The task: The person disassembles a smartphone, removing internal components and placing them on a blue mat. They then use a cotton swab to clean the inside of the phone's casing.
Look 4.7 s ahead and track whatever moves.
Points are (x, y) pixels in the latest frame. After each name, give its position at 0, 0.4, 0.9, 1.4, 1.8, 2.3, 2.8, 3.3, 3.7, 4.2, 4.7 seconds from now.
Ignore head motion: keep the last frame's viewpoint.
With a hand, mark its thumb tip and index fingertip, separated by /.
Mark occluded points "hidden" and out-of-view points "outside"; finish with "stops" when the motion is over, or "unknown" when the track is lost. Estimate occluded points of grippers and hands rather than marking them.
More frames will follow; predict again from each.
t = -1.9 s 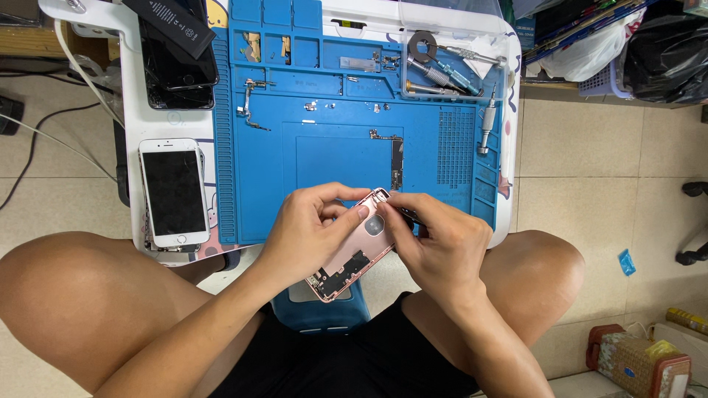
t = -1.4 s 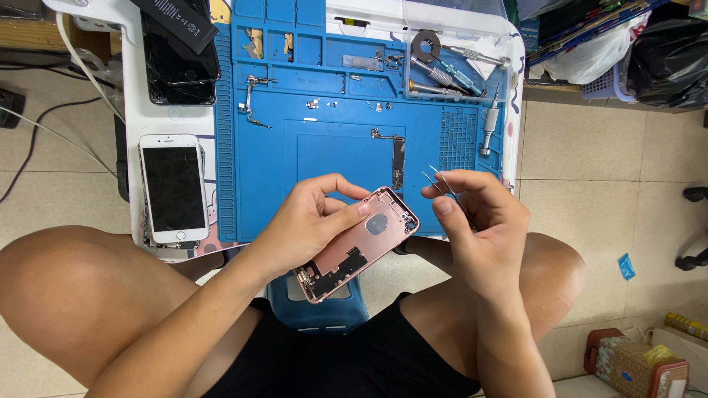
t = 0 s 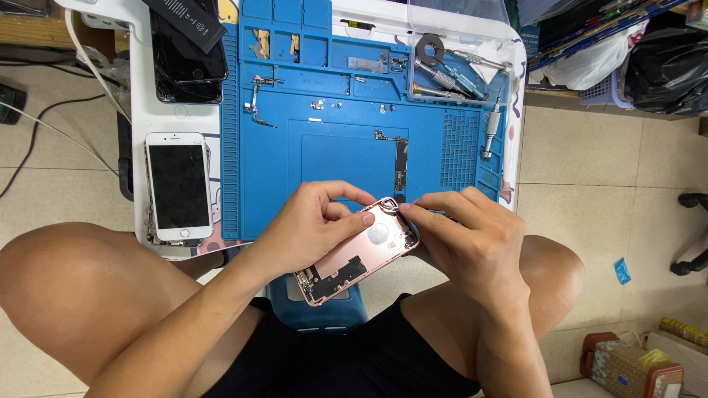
rose-gold phone casing: (356, 251) (356, 251) (355, 249) (359, 256) (358, 257) (355, 216) (333, 183) (352, 206) (348, 232) stops
metal tweezers: (414, 213) (416, 211) (420, 203) (415, 207) (414, 211) (500, 173) (459, 175) stops
white toothbrush: hidden hidden hidden hidden hidden hidden hidden (563, 108) (419, 192) (420, 186) (411, 186)
left hand: (367, 222)/(375, 205) (367, 222)/(376, 204) (364, 218)/(373, 201) (374, 225)/(386, 212) (374, 207)/(383, 211) (351, 172)/(354, 186) (326, 137)/(321, 189) (366, 188)/(360, 151) (369, 224)/(369, 189) (364, 226)/(368, 183) (365, 224)/(367, 182)
right hand: (421, 206)/(403, 214) (418, 204)/(401, 213) (429, 201)/(415, 210) (412, 207)/(402, 212) (416, 210)/(405, 220) (482, 170)/(484, 158) (531, 133)/(532, 130) (555, 130)/(572, 127) (439, 187)/(442, 190) (442, 180)/(446, 186) (431, 181)/(435, 186)

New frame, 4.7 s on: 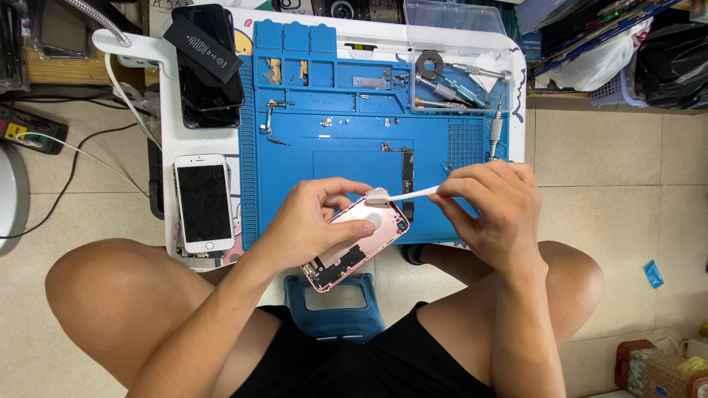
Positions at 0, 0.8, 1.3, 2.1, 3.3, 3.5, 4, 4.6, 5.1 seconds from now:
rose-gold phone casing: (354, 240) (358, 259) (339, 183) (345, 210) (350, 244) (354, 244) (356, 243) (357, 229) (352, 243)
white toothbrush: (416, 195) (461, 193) (401, 195) (437, 167) (408, 211) (428, 201) (417, 203) (425, 186) (450, 192)
left hand: (374, 232)/(375, 193) (377, 245)/(375, 218) (338, 187)/(352, 183) (347, 191)/(349, 178) (366, 238)/(372, 202) (370, 237)/(377, 198) (376, 234)/(376, 199) (371, 216)/(370, 181) (371, 233)/(369, 187)
right hand: (435, 189)/(439, 194) (485, 190)/(489, 193) (421, 195)/(420, 191) (456, 174)/(450, 169) (438, 202)/(433, 210) (458, 190)/(455, 196) (434, 195)/(440, 197) (448, 181)/(455, 186) (480, 188)/(482, 189)

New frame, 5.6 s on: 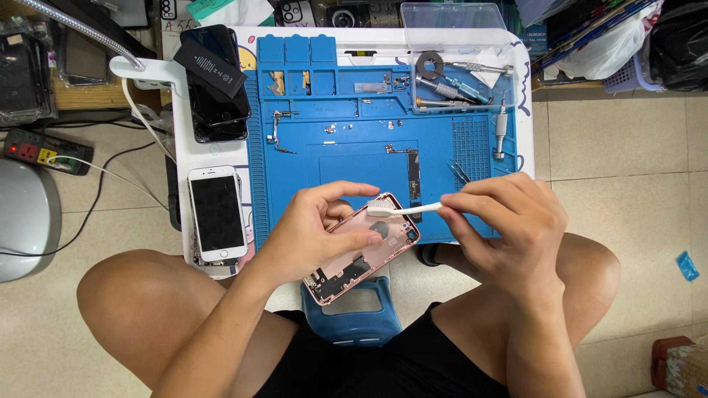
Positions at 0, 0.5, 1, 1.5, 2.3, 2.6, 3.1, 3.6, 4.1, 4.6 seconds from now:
rose-gold phone casing: (361, 249) (362, 245) (358, 234) (354, 228) (347, 245) (358, 244) (359, 213) (348, 199) (348, 201) (343, 193)
white toothbrush: (417, 209) (420, 206) (411, 192) (411, 185) (451, 174) (415, 192) (420, 181) (363, 199) (362, 209) (357, 207)
left hand: (381, 240)/(384, 194) (381, 233)/(382, 190) (371, 222)/(371, 183) (364, 218)/(362, 177) (366, 234)/(366, 197) (376, 233)/(373, 193) (367, 194)/(366, 186) (312, 156)/(369, 153) (324, 162)/(367, 155) (316, 150)/(365, 147)
right hand: (441, 198)/(445, 202) (442, 196)/(447, 200) (430, 186)/(437, 187) (436, 178)/(435, 184) (476, 174)/(479, 171) (436, 189)/(441, 186) (443, 182)/(439, 179) (389, 206)/(385, 202) (385, 211)/(382, 209) (384, 210)/(378, 207)

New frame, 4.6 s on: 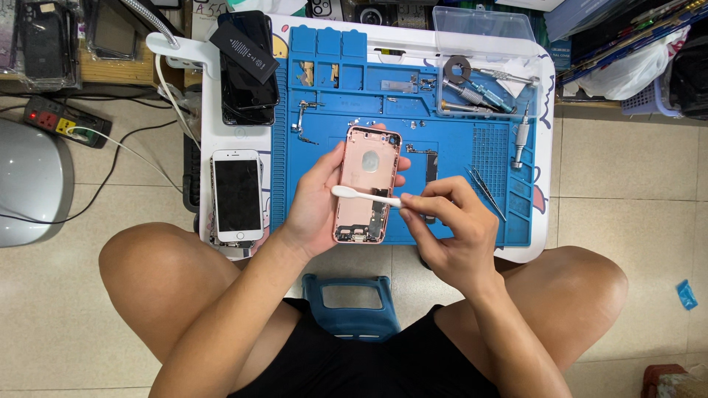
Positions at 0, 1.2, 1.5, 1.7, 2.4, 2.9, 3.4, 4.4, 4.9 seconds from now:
rose-gold phone casing: (366, 185) (365, 193) (368, 199) (371, 198) (364, 196) (367, 196) (360, 188) stops
white toothbrush: (379, 199) (381, 211) (386, 209) (410, 176) (390, 209) (402, 186) (388, 218) (377, 225) (414, 189)
left hand: (346, 139)/(392, 141) (346, 147)/(392, 150) (352, 151)/(396, 160) (354, 150)/(398, 163) (352, 152)/(390, 157) (355, 153)/(392, 165) (343, 138)/(387, 150) (344, 148)/(382, 135) (339, 141)/(379, 139)
right hand: (406, 205)/(400, 201) (410, 210)/(405, 212) (415, 210)/(412, 210) (437, 187)/(435, 183) (419, 207)/(416, 213) (430, 190)/(424, 194) (415, 218)/(411, 217) (400, 226)/(397, 226) (435, 195)/(433, 189)

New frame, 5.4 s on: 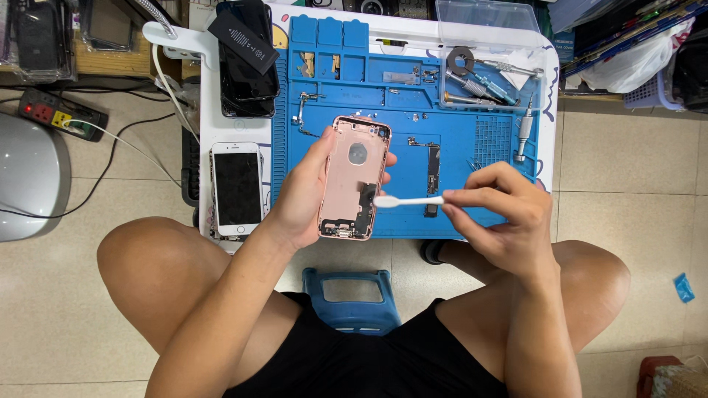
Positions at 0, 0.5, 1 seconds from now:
rose-gold phone casing: (354, 178) (356, 175) (369, 179)
white toothbrush: (423, 201) (508, 135) (554, 154)
left hand: (335, 127)/(381, 139) (344, 133)/(345, 123) (391, 175)/(376, 144)
right hand: (447, 200)/(445, 199) (525, 156)/(525, 149) (548, 154)/(562, 139)

